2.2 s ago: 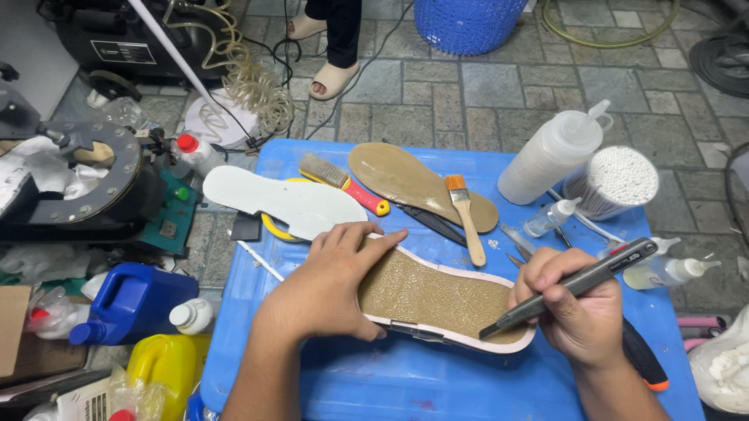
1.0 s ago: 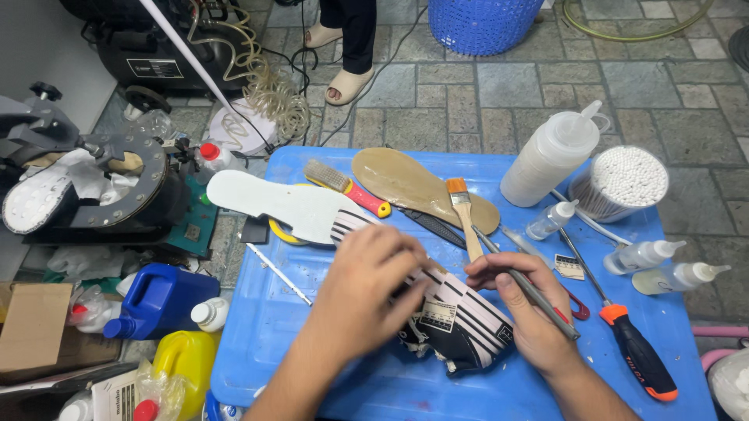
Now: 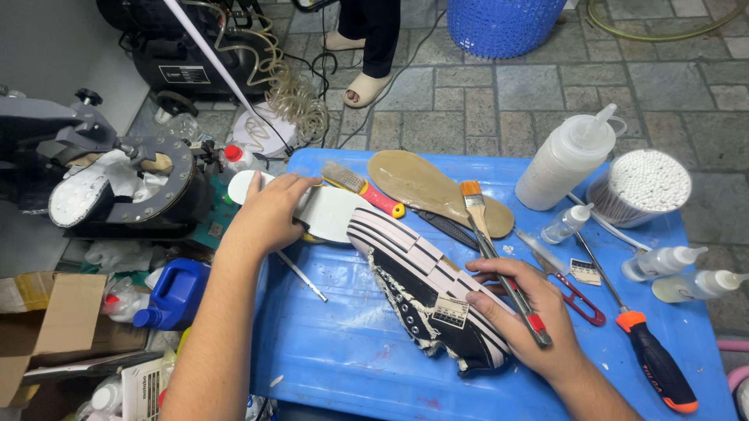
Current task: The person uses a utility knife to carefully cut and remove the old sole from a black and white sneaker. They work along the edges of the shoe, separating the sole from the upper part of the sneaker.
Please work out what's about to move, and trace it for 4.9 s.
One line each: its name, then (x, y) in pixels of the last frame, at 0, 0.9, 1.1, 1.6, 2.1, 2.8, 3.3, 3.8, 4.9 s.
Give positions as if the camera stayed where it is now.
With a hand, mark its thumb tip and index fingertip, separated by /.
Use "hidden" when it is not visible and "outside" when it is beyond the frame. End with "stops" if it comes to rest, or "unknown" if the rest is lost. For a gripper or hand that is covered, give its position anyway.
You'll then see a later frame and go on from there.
black and white striped sneaker: (431, 292) (417, 287) (410, 283) (405, 284) (407, 288) (416, 292) (416, 288) stops
grey and red utility knife: (513, 290) (493, 280) (490, 277) (488, 281) (485, 287) (526, 294) (540, 300) (527, 295) (535, 297)
white sole insert: (304, 205) (301, 257) (285, 239) (298, 223) (322, 254) (291, 257) stops
left hand: (294, 227)/(316, 181) (317, 258)/(264, 235) (276, 236)/(254, 214) (266, 234)/(244, 205) (298, 247)/(297, 213) (300, 283)/(288, 249) (437, 327)/(418, 290) (436, 318)/(418, 298) (435, 330)/(413, 289)
right hand: (475, 299)/(477, 267) (465, 291)/(467, 266) (459, 287)/(461, 261) (456, 289)/(457, 265) (452, 293)/(452, 269) (501, 293)/(505, 260) (516, 293)/(521, 272) (501, 291)/(504, 273) (501, 292)/(509, 272)

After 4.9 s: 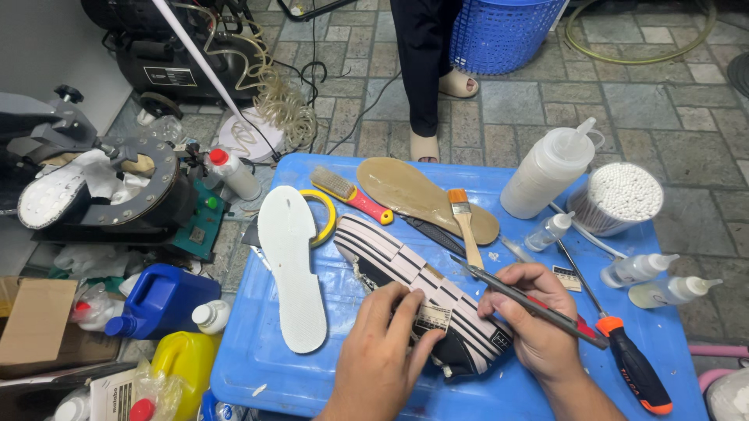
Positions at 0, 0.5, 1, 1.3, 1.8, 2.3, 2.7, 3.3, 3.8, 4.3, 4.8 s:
grey and red utility knife: (532, 304) (534, 281) (492, 262) (495, 262) (499, 265) (500, 266) (504, 267) (508, 270) (503, 273) (495, 269) (493, 268)
left hand: (438, 336)/(416, 295) (420, 311)/(407, 288) (399, 287)/(404, 236) (397, 286)/(403, 240) (398, 290)/(405, 240) stops
right hand: (499, 299)/(506, 280) (509, 279)/(503, 277) (475, 264)/(472, 260) (474, 269)/(476, 259) (476, 273)/(478, 265) (478, 271)/(480, 268) (482, 275)/(484, 268) (486, 278)/(488, 273) (477, 283)/(483, 272) (473, 279)/(477, 269) (471, 277)/(474, 271)

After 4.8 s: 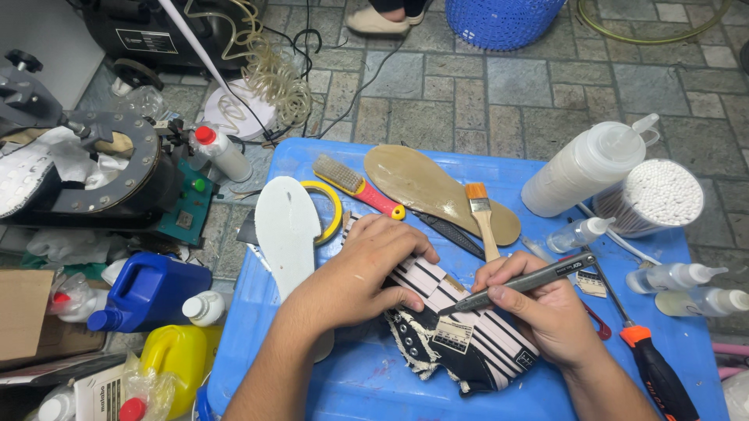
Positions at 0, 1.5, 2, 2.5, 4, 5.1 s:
grey and red utility knife: (520, 284) (538, 306) (549, 309) (527, 292) (521, 292) (520, 291)
left hand: (421, 314)/(428, 262) (450, 339)/(446, 315) (440, 336)/(431, 325) (437, 333)/(430, 327) (440, 334)/(431, 321) (430, 334)/(429, 328)
right hand: (495, 292)/(497, 286) (506, 310)/(507, 304) (517, 310)/(519, 304) (499, 294)/(504, 287) (496, 295)/(502, 290) (492, 298)/(497, 292)

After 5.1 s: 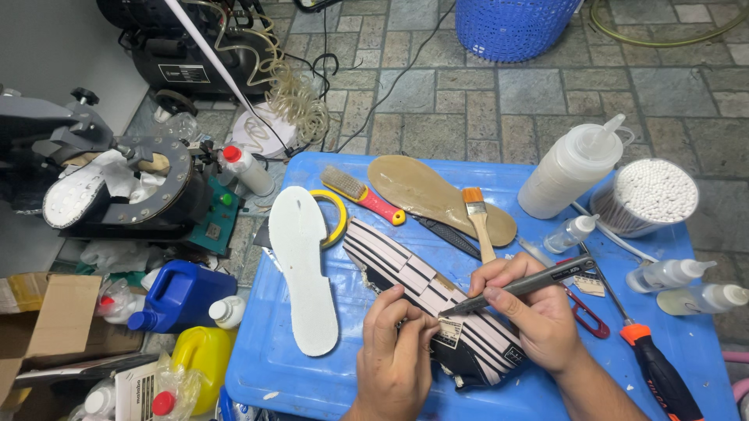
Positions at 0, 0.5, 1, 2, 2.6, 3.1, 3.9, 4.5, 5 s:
grey and red utility knife: (518, 288) (511, 294) (519, 290) (527, 294) (518, 293) (505, 301) (522, 294) (526, 283) (549, 287)
left hand: (431, 329)/(428, 322) (430, 330)/(430, 326) (429, 329)/(427, 326) (438, 328)/(429, 323) (435, 333)/(425, 326) (436, 335)/(429, 326) (434, 335)/(425, 327) (440, 332)/(437, 315) (456, 353)/(447, 328)
right hand: (491, 295)/(496, 290) (480, 306)/(486, 293) (491, 295)/(496, 292) (496, 298)/(502, 290) (491, 300)/(493, 293) (472, 316)/(478, 303) (497, 298)/(500, 293) (505, 285)/(502, 286) (527, 285)/(529, 281)

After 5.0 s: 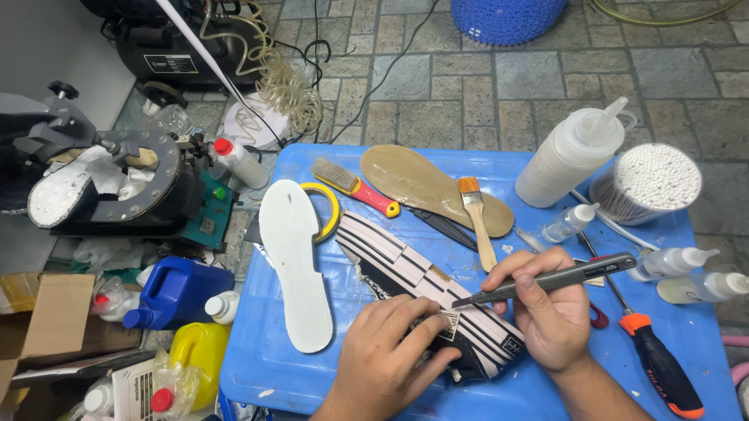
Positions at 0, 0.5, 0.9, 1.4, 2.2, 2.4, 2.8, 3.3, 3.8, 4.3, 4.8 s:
grey and red utility knife: (545, 281) (561, 284) (570, 339) (565, 367) (519, 368) (518, 367) (510, 364) (507, 363) (517, 350) (565, 343) (531, 314)
left hand: (450, 350)/(440, 325) (446, 345)/(453, 312) (449, 343)/(456, 319) (444, 319)/(449, 295) (443, 283)/(441, 273) (442, 282)/(440, 273) (442, 282)/(439, 272) (440, 285)/(438, 274) (438, 287)/(439, 272) (438, 334)/(433, 302) (432, 332)/(421, 313)
right hand: (523, 279)/(525, 274) (536, 277)/(545, 267) (538, 340)/(546, 320) (540, 380)/(547, 359) (513, 389)/(501, 341) (512, 386)/(501, 339) (509, 384)/(495, 335) (511, 383)/(492, 337) (532, 372)/(511, 339) (525, 336)/(525, 306) (494, 314)/(488, 295)

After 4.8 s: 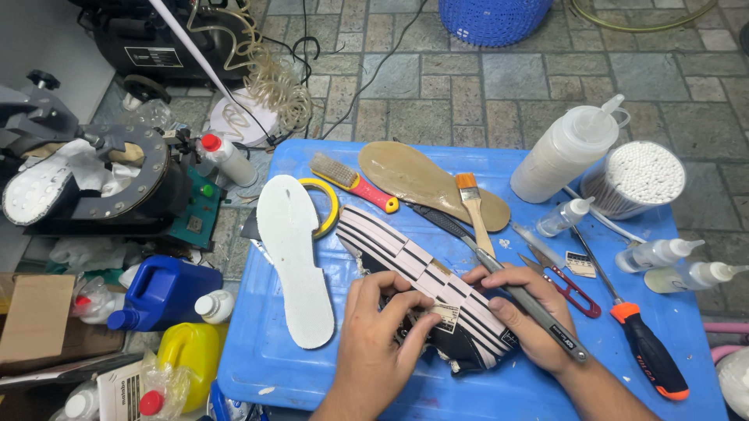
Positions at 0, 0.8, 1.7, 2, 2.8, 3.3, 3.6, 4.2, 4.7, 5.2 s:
black and white striped sneaker: (426, 290) (421, 289) (406, 290) (403, 292) (403, 293) (401, 292) (402, 290) (403, 293) (399, 296) (398, 297)
grey and red utility knife: (527, 302) (541, 302) (475, 262) (471, 262) (470, 273) (486, 265) (496, 258) (498, 260) (492, 278) (472, 288)
left hand: (433, 322)/(423, 303) (414, 307)/(413, 294) (412, 321)/(414, 314) (414, 324)/(410, 315) (413, 329)/(405, 319) (414, 328)/(404, 318) (423, 328)/(411, 311) (420, 328)/(414, 316) (414, 333)/(411, 324) (416, 335)/(412, 330)
right hand: (491, 303)/(485, 285) (506, 299)/(498, 273) (450, 286)/(450, 263) (449, 285)/(447, 263) (443, 297)/(445, 277) (458, 287)/(465, 266) (467, 276)/(473, 258) (468, 280)/(474, 261) (453, 300)/(461, 278) (440, 312)/(445, 289)

